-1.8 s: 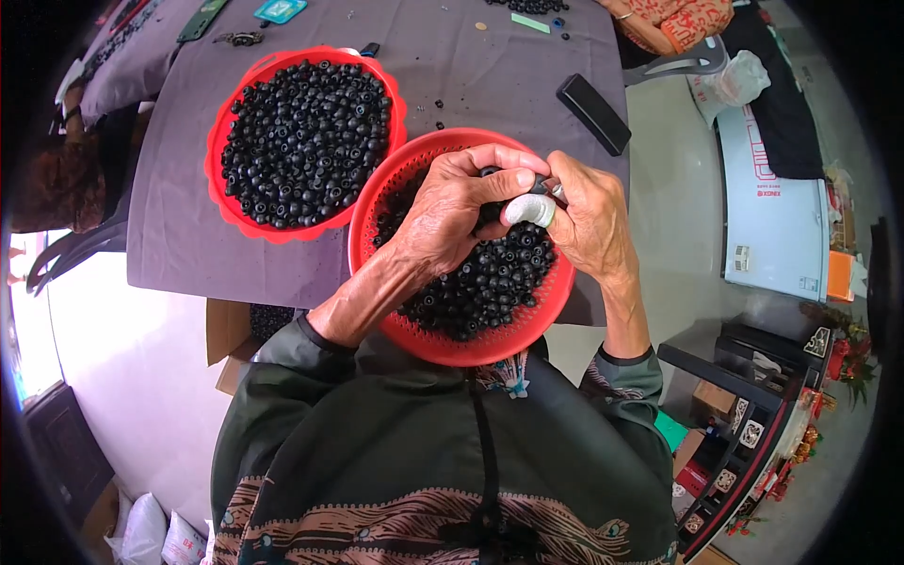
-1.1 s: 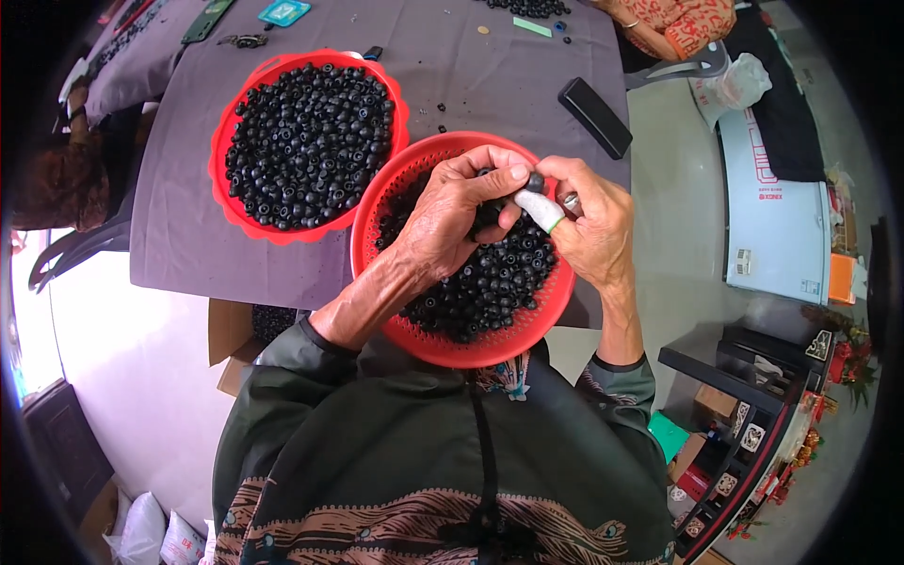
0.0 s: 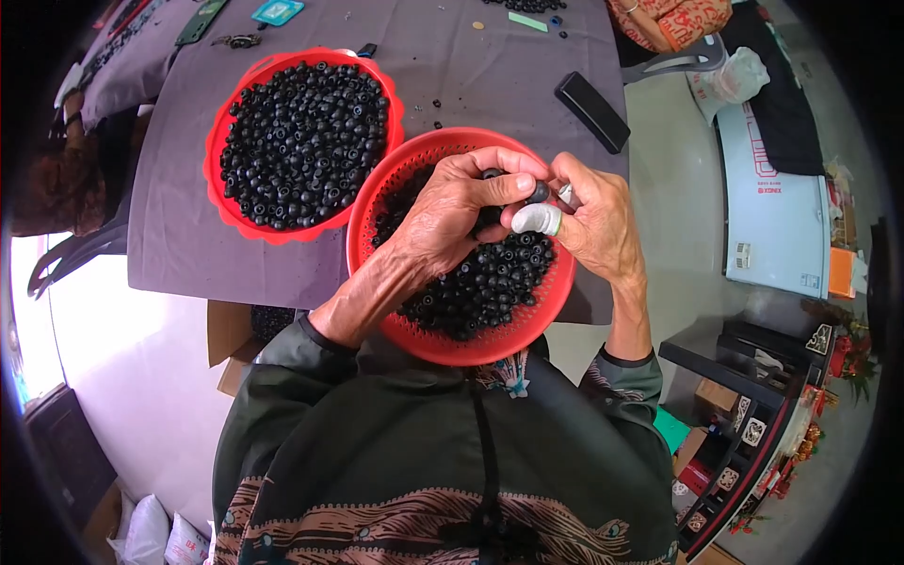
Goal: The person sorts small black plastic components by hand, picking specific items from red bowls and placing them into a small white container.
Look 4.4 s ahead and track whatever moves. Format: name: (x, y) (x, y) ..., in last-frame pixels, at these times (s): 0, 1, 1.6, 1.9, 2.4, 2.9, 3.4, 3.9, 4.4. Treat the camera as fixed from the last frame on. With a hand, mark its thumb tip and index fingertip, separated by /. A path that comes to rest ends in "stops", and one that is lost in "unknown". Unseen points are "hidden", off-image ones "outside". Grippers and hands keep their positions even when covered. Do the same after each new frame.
handful of black plastic beads: (489, 213) (489, 211) (489, 212) (487, 210) (485, 211) (487, 211) (488, 210) (487, 209) (473, 202)
left hand: (527, 176)/(536, 173) (530, 170)/(537, 170) (528, 172)/(539, 171) (525, 170)/(536, 169) (521, 169)/(535, 168) (524, 168)/(536, 170) (523, 168)/(535, 170) (519, 166)/(525, 168) (485, 164)/(508, 165)
right hand: (514, 217)/(555, 188) (507, 210)/(557, 188) (523, 207)/(568, 192) (513, 211)/(568, 190) (518, 202)/(551, 184) (531, 198)/(554, 187) (508, 209)/(564, 189) (517, 188)/(548, 177) (528, 178)/(546, 171)

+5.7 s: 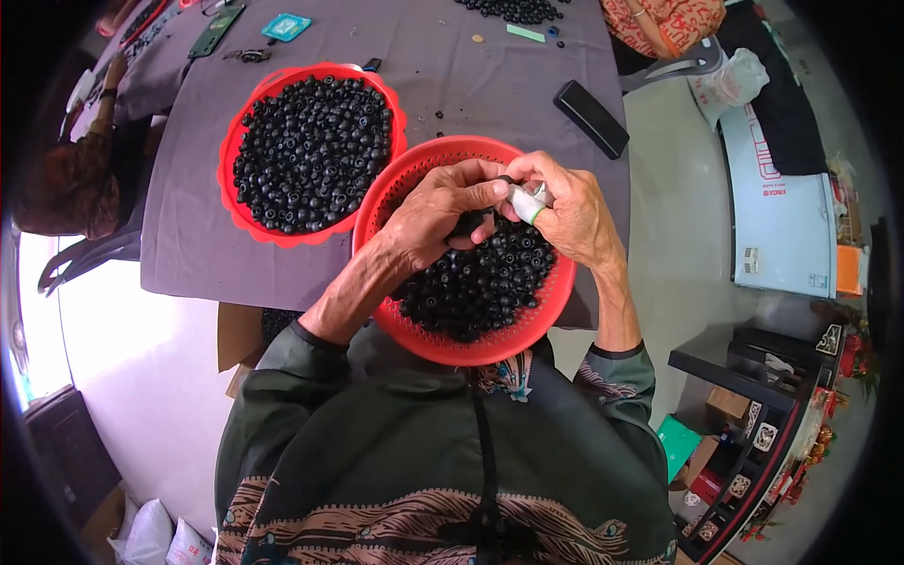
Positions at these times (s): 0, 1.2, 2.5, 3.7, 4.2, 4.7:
small metal trimming knife: (542, 192) (551, 181) (556, 185) (532, 203) (541, 200) (527, 204)
black plastic bead: (506, 182) (525, 178) (530, 180) hidden (515, 183) hidden
left hand: (509, 185)/(514, 189) (506, 166)/(526, 169) (513, 167)/(533, 175) (506, 183)/(513, 191) (496, 182)/(511, 193) (471, 171)/(495, 180)
right hand: (513, 192)/(514, 178) (507, 196)/(549, 181) (520, 193)/(548, 182) (521, 195)/(515, 174) (520, 193)/(521, 170) (508, 203)/(499, 182)

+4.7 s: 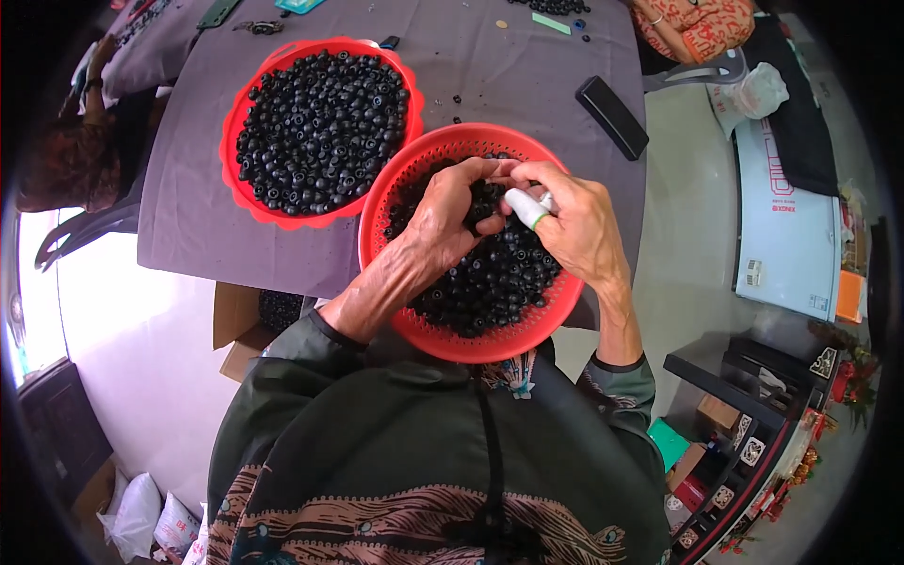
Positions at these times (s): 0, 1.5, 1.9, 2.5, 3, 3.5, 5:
small metal trimming knife: (547, 202) (572, 184) (572, 185) (568, 186) (571, 196) (575, 189) (571, 198)
handful of black plastic beads: (483, 202) (489, 205) (491, 209) (492, 208) (498, 209) stops
left hand: (490, 161)/(514, 173) (520, 158)/(541, 160) (527, 158)/(546, 163) (528, 159)/(544, 167) (532, 164)/(545, 169) (533, 163)/(545, 174) (536, 175)/(537, 173)
right hand: (527, 198)/(520, 176) (514, 206)/(558, 182) (516, 200)/(570, 185) (525, 187)/(569, 182) (533, 192)/(558, 179) (523, 198)/(563, 179) (543, 186)/(553, 166)

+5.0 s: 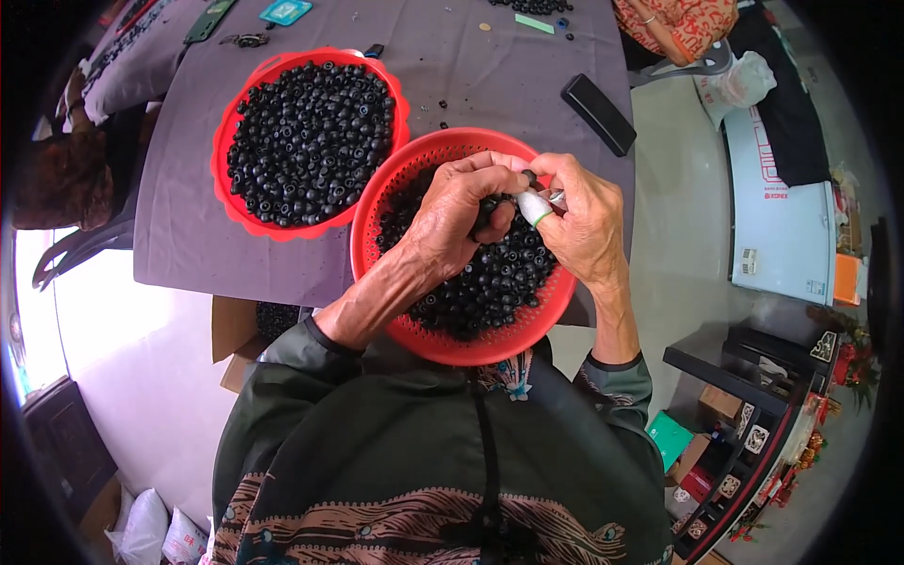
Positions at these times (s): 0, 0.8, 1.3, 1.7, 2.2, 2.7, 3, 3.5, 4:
small metal trimming knife: (558, 198) (558, 188) (550, 192) (551, 187) (529, 197) (511, 198) (521, 198) (564, 187) (583, 242)
left hand: (522, 177)/(523, 174) (517, 174)/(530, 170) (517, 170)/(529, 169) (509, 164)/(524, 177) (478, 147)/(510, 180) (489, 160)/(509, 190) (493, 183)/(514, 188) (507, 166)/(521, 164) (513, 162)/(528, 163)
right hand: (530, 187)/(538, 167) (505, 212)/(554, 185) (517, 194)/(541, 177) (519, 178)/(530, 162) (521, 194)/(505, 172) (521, 205)/(507, 191) (521, 202)/(516, 189) (525, 180)/(532, 168) (579, 176)/(571, 184)

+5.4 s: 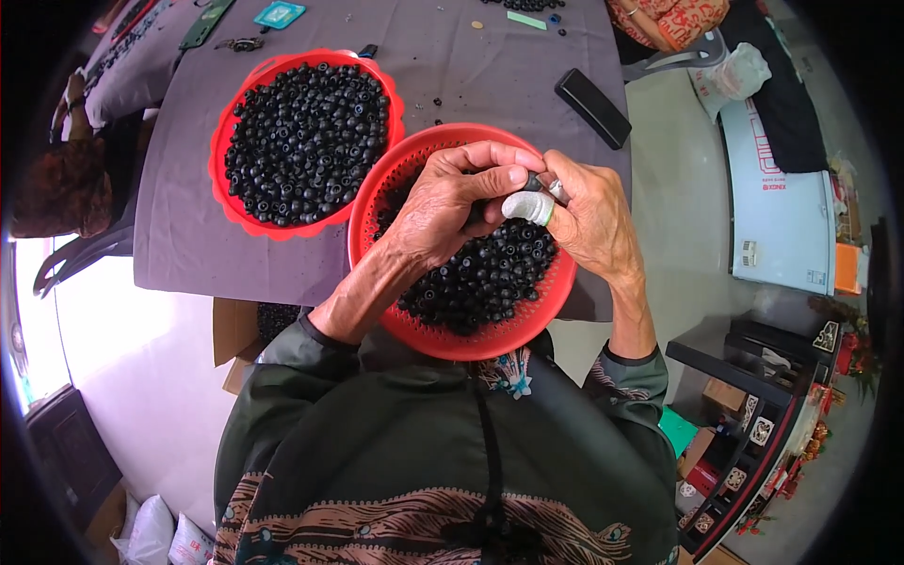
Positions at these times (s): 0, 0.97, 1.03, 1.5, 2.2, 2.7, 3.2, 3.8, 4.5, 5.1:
small metal trimming knife: (555, 188) (562, 185) (562, 185) (557, 188) (554, 188) (575, 197) (565, 199) (573, 193) (567, 187) (558, 187)
right hand: (508, 203)/(550, 183) (506, 204)/(545, 179) (506, 204)/(544, 177) (503, 210)/(558, 185) (514, 190)/(536, 167) (523, 185)/(546, 163) (535, 186)/(550, 174) (511, 226)/(563, 186) (514, 205)/(564, 182) (526, 186)/(549, 174)

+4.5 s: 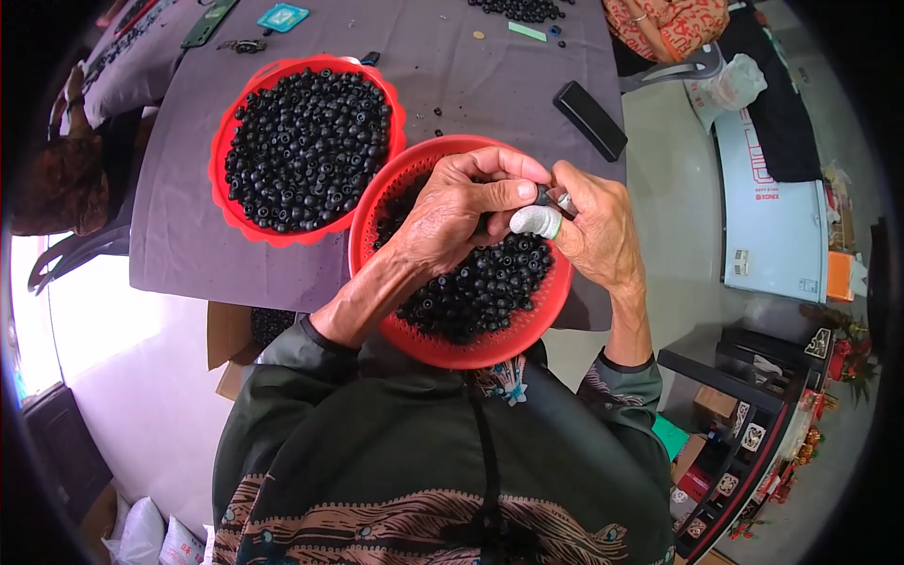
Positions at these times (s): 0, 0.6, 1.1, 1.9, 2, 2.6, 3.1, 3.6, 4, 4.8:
small metal trimming knife: (565, 202) (556, 201) (561, 196) (559, 192) (557, 195) (564, 200) (562, 204) (571, 198) (538, 204) (502, 218)
handful of black plastic beads: (484, 222) (485, 220) (485, 221) (484, 220) (483, 220) (481, 225) (482, 225) (481, 219) (484, 217) (472, 200)
left hand: (531, 183)/(537, 178) (526, 178)/(537, 175) (521, 177)/(539, 173) (519, 176)/(535, 170) (520, 175)/(536, 170) (523, 179)/(539, 179) (523, 181)/(537, 179) (514, 169)/(526, 169) (520, 178)/(516, 178) (477, 152)/(501, 168)
right hand: (514, 219)/(562, 196) (526, 200)/(547, 188) (523, 202)/(551, 189) (515, 199)/(551, 187) (516, 199)/(552, 188) (511, 223)/(550, 192) (519, 212)/(548, 193) (517, 194)/(551, 181) (531, 198)/(534, 184) (490, 218)/(483, 197)

